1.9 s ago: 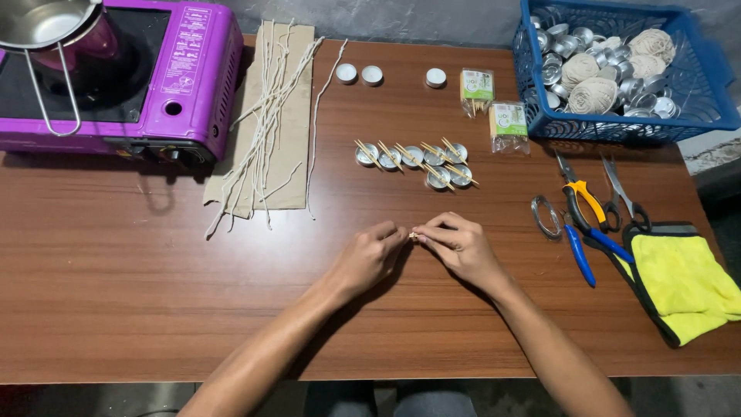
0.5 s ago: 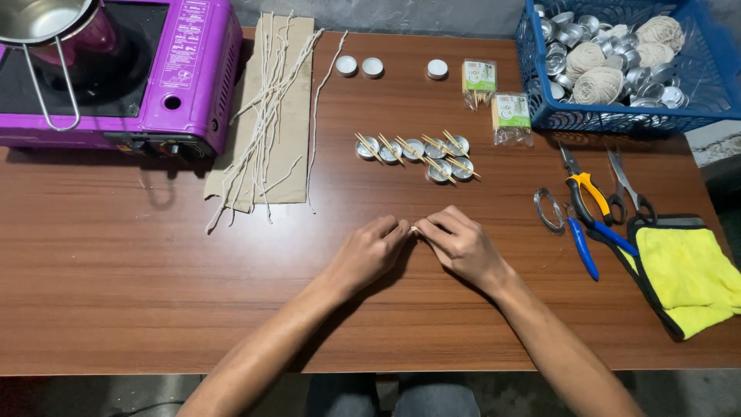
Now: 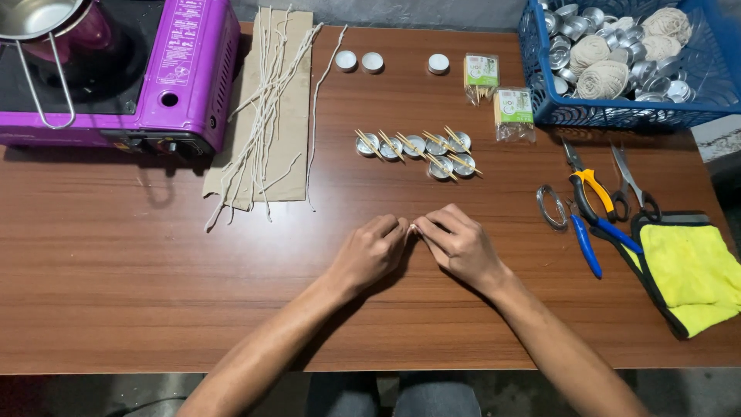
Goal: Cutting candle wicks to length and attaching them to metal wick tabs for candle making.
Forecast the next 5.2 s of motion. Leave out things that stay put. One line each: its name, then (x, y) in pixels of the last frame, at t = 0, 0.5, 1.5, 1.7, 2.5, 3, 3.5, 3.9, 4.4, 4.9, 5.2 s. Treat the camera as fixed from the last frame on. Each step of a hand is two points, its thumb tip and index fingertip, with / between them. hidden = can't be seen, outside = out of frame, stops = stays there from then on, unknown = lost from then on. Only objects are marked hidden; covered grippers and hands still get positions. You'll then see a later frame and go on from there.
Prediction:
pair of wooden toothpicks: (412, 227) (412, 229) (411, 230) (410, 224) (406, 224) (410, 224) (430, 211) (433, 204) (436, 217) (440, 222) (440, 224)
coil of thin metal wire: (551, 207) (551, 207) (551, 207) (551, 207) (551, 207) (551, 207) (499, 241) (519, 245) (537, 245) (525, 245) (527, 243)
left hand: (407, 236)/(405, 238) (403, 237)/(402, 238) (405, 238)/(401, 245) (399, 232)/(398, 240) (396, 232)/(395, 238) (403, 234)/(401, 234) (422, 219)/(424, 222) (425, 210)/(425, 216) (429, 225)/(427, 230) (434, 232)/(431, 237) (434, 232)/(436, 236)
right hand: (420, 228)/(417, 227) (422, 229)/(418, 226) (418, 232)/(413, 224) (452, 214)/(447, 198) (553, 264)/(547, 258) (554, 265)/(548, 252) (481, 225)/(475, 218) (509, 198)/(504, 190) (473, 219)/(469, 202) (452, 229)/(444, 213) (457, 230)/(448, 211)

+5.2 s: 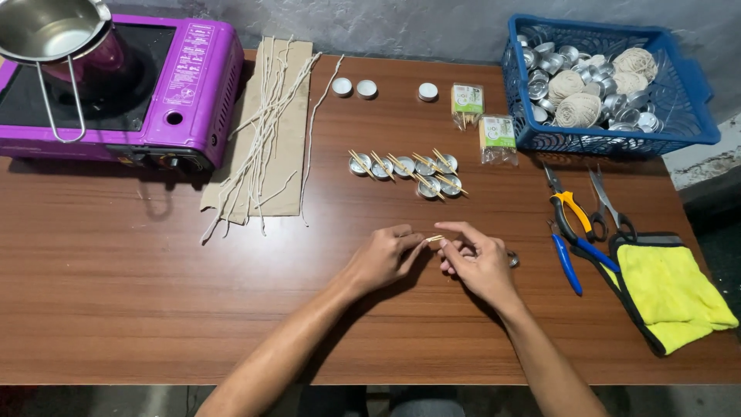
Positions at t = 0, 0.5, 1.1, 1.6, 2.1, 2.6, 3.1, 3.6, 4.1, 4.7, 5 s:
coil of thin metal wire: (512, 259) (504, 251) (511, 258) (511, 260) (512, 261) (512, 262) (510, 263) (515, 266) (515, 257) (507, 240) (509, 236)
right hand: (446, 246)/(437, 228) (438, 248)/(433, 243) (445, 253)/(434, 240) (439, 257)/(436, 245) (439, 254)/(435, 245) (440, 245)/(434, 242) (438, 248)/(433, 242) (439, 253)/(433, 236) (436, 252)/(429, 242) (436, 254)/(431, 250) (441, 249)/(437, 243)

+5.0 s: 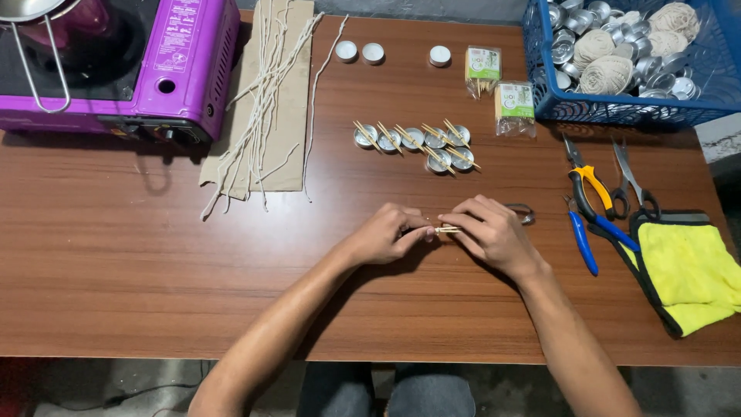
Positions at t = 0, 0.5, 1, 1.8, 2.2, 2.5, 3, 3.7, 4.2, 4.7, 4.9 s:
pair of wooden toothpicks: (441, 229) (443, 236) (442, 216) (440, 213) (449, 234) (445, 219) (442, 216) (447, 236) (441, 217) (438, 207) (441, 208)
coil of thin metal wire: (521, 213) (527, 214) (523, 230) hidden hidden hidden hidden hidden hidden hidden hidden
left hand: (429, 232)/(431, 241) (432, 238)/(424, 245) (432, 219)/(434, 225) (429, 216)/(436, 223) (437, 234)/(439, 243) (439, 222)/(438, 229) (434, 221)/(442, 228) (437, 235)/(437, 246) (433, 221)/(437, 235) (430, 213)/(438, 219) (431, 214)/(438, 217)
right hand: (448, 226)/(443, 220) (451, 225)/(454, 225) (450, 230)/(449, 228) (445, 225)/(440, 225) (459, 217)/(456, 219) (455, 223)/(451, 224) (450, 228)/(444, 228) (456, 225)/(453, 226) (451, 237)/(448, 235) (470, 223)/(458, 218) (486, 220)/(475, 211)

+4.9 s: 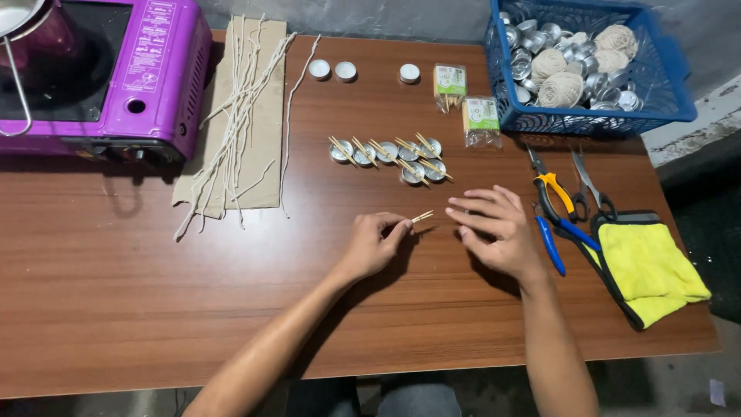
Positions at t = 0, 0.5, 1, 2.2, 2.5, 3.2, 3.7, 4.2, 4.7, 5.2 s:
blue-handled wire cutters: (557, 233) (551, 231) (572, 250) (450, 242) (449, 242) (527, 214) (587, 221) (581, 230) (587, 239) (587, 239)
left hand: (409, 224)/(416, 227) (409, 222)/(413, 234) (409, 223)/(413, 234) (408, 225)/(416, 226) (408, 225)/(416, 226) (407, 223)/(414, 226) (409, 221)/(413, 233) (410, 228)/(415, 242) (408, 228)/(414, 232) (396, 226)/(398, 227)
right hand: (461, 227)/(451, 220) (544, 248)/(559, 244) (570, 267)/(577, 259) (444, 244)/(468, 257) (445, 246)/(468, 256) (520, 214)/(538, 231) (581, 230)/(587, 244) (567, 222)/(579, 225) (426, 227)/(418, 225) (419, 222)/(411, 218)

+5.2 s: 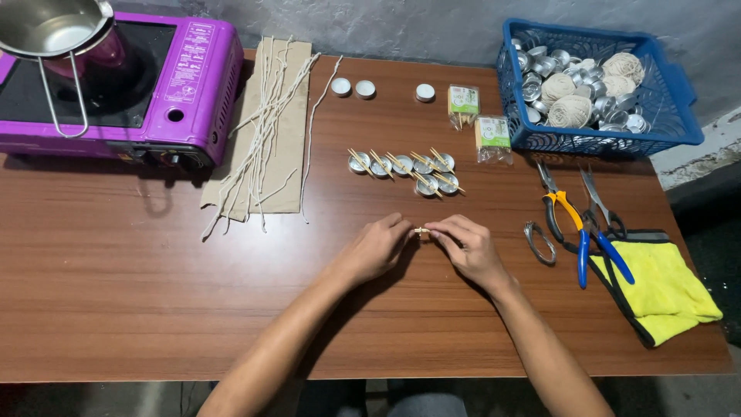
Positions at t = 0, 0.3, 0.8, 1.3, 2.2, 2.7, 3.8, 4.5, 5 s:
pair of wooden toothpicks: (420, 231) (419, 230) (420, 230) (419, 230) (419, 232) (421, 225) (416, 218) (416, 213) (417, 212)
yellow and black needle-nose pliers: (556, 198) (556, 198) (556, 198) (556, 198) (556, 198) (556, 198) (594, 179) (454, 253) (460, 255)
right hand: (431, 231)/(423, 228) (431, 230)/(422, 227) (430, 232)/(424, 229) (426, 234)/(425, 230) (427, 236)/(426, 232) (517, 210)/(517, 209) (592, 198)/(593, 193) (457, 256)/(443, 264) (460, 262)/(451, 275)

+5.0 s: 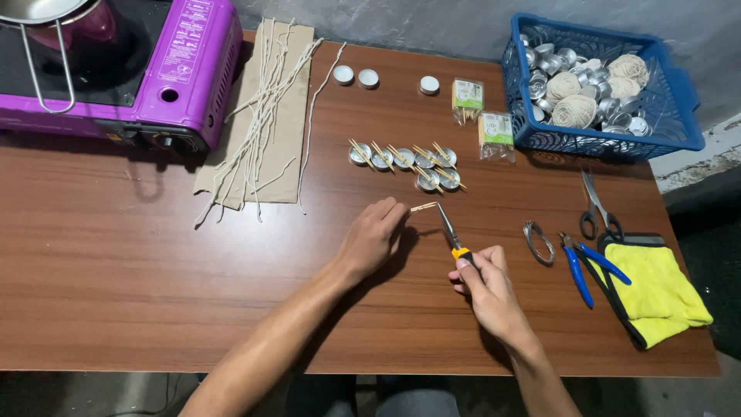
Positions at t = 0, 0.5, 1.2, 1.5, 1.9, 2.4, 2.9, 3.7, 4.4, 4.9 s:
yellow and black needle-nose pliers: (461, 253) (456, 255) (447, 252) (447, 253) (448, 244) (451, 245) (449, 246) (447, 247) (448, 247) (455, 250)
right hand: (461, 260)/(450, 272) (461, 265)/(453, 282) (451, 260)/(451, 279) (449, 258)/(449, 280) (450, 246)/(443, 268) (452, 248)/(446, 271) (451, 251)/(445, 275) (448, 249)/(436, 268) (452, 250)/(434, 257) (460, 254)/(452, 266)

